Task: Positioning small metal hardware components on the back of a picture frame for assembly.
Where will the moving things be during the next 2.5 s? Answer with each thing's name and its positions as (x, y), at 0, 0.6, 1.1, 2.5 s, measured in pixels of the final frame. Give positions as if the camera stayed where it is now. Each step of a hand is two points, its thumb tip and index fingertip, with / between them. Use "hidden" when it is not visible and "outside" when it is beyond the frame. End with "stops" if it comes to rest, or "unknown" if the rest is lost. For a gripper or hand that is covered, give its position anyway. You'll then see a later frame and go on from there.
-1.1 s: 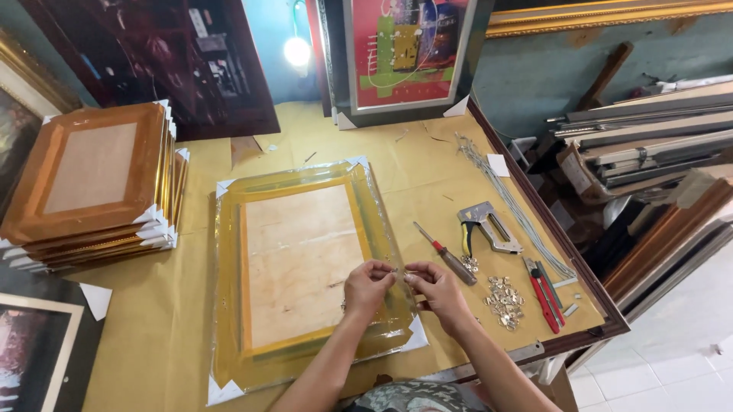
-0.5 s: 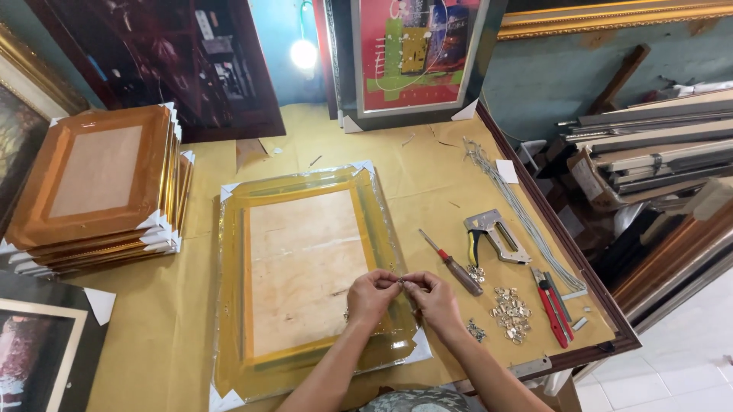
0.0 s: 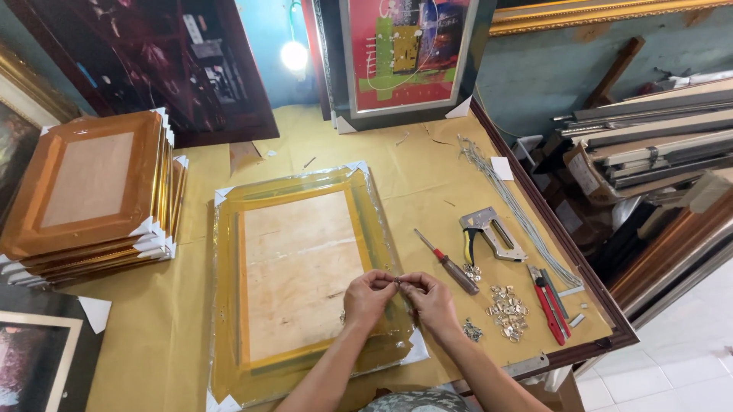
right hand: (401, 284)/(398, 284) (402, 282)/(398, 282) (401, 282)/(400, 274) (414, 272)/(410, 281)

